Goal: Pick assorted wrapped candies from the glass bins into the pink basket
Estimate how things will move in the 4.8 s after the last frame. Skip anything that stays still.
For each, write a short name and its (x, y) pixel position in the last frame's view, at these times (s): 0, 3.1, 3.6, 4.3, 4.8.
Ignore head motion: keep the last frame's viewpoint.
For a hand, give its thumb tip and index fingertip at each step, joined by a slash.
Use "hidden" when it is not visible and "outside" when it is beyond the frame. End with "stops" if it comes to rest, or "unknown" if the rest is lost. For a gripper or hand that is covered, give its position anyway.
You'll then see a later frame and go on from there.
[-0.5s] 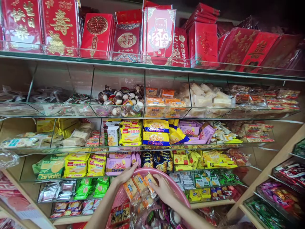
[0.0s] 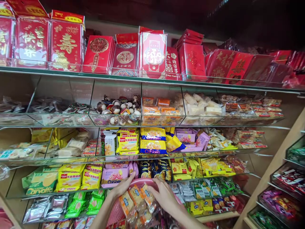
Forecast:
pink plastic basket: (142, 211) (147, 225) (148, 228) (148, 228) (147, 226)
orange wrapped cracker packet: (148, 195) (154, 189) (160, 184) (159, 189) (160, 191)
right hand: (150, 186)/(150, 180) (153, 193)/(151, 179) (160, 187)/(160, 176) (160, 193)/(160, 182) (161, 197)/(160, 184)

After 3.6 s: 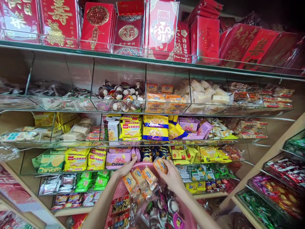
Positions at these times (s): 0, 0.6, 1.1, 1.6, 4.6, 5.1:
pink plastic basket: (149, 202) (149, 202) (147, 201) (148, 190) (203, 178) (199, 172)
orange wrapped cracker packet: (161, 167) (159, 171) (160, 173) (160, 173) (227, 166) (227, 166)
left hand: (137, 158)/(138, 160) (137, 158)/(137, 160) (137, 158)/(137, 160) (137, 158)/(138, 159) (189, 153)/(191, 162) (191, 156)/(190, 162)
right hand: (160, 169)/(161, 161) (160, 175)/(160, 166) (161, 178)/(160, 167) (161, 178)/(160, 167) unknown

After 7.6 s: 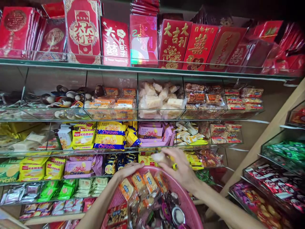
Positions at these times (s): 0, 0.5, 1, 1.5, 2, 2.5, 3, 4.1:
pink plastic basket: (152, 205) (151, 205) (151, 205) (151, 206) (150, 205) (150, 197) hidden (149, 207)
white nougat in clear wrapper: (158, 156) (145, 222) (142, 219) (145, 219) (144, 218) hidden hidden hidden
white nougat in clear wrapper: (175, 103) (175, 103) (175, 103) (175, 103) (175, 103) (175, 103) (174, 102) (141, 221)
right hand: (163, 164)/(162, 151) (146, 224)/(143, 208) (144, 225)/(144, 216) (149, 223)/(148, 218) (150, 218)/(146, 210) (179, 114)/(176, 103) (175, 104)/(173, 94) outside/(138, 219)

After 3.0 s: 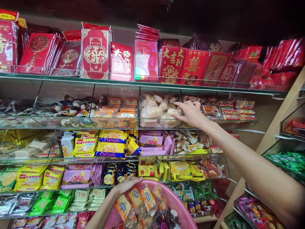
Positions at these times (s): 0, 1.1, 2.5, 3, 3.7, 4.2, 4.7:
pink plastic basket: hidden (149, 221) (147, 205) (144, 205) (145, 208) (146, 221) outside
white nougat in clear wrapper: (173, 112) outside hidden hidden hidden outside outside
white nougat in clear wrapper: hidden hidden hidden (166, 106) (172, 105) (178, 120) (156, 148)
right hand: (175, 114)/(173, 105) outside (162, 103)/(172, 96) (163, 103)/(174, 94) (170, 105)/(176, 94) (178, 124)/(184, 108) (161, 152)/(158, 140)

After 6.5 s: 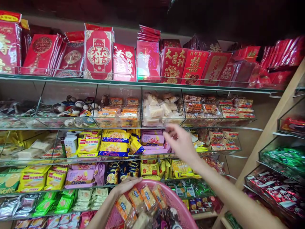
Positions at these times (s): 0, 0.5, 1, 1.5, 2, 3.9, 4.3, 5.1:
pink plastic basket: (150, 211) (148, 208) (148, 215) (150, 226) (150, 226) (143, 206) (147, 219) (147, 216)
white nougat in clear wrapper: hidden (167, 107) (169, 104) (161, 161) outside hidden outside hidden
white nougat in clear wrapper: hidden hidden hidden hidden hidden (155, 98) (173, 124) outside
left hand: (142, 177)/(144, 184) (139, 177)/(141, 184) (139, 176)/(140, 182) (140, 176)/(142, 180) (140, 176)/(142, 182) (134, 176)/(137, 184) (139, 176)/(141, 181) (140, 175)/(141, 182)
right hand: (165, 133)/(164, 128) (166, 112)/(170, 100) (168, 107)/(173, 98) (164, 166)/(163, 147) outside (152, 95)/(159, 93) (172, 128)/(177, 115) outside

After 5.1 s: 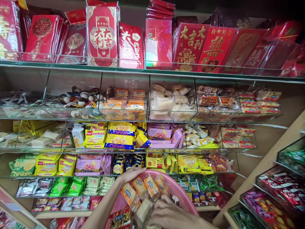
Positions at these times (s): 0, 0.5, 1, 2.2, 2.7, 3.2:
pink plastic basket: (152, 207) (152, 200) (152, 197) (154, 207) (157, 221) (154, 220)
white nougat in clear wrapper: (180, 109) (180, 109) (177, 108) (178, 151) (166, 194) outside
right hand: outside/(153, 228) (152, 216)/(149, 212) (172, 108)/(168, 98) (178, 157)/(177, 152) (172, 190)/(164, 189) outside/(149, 222)

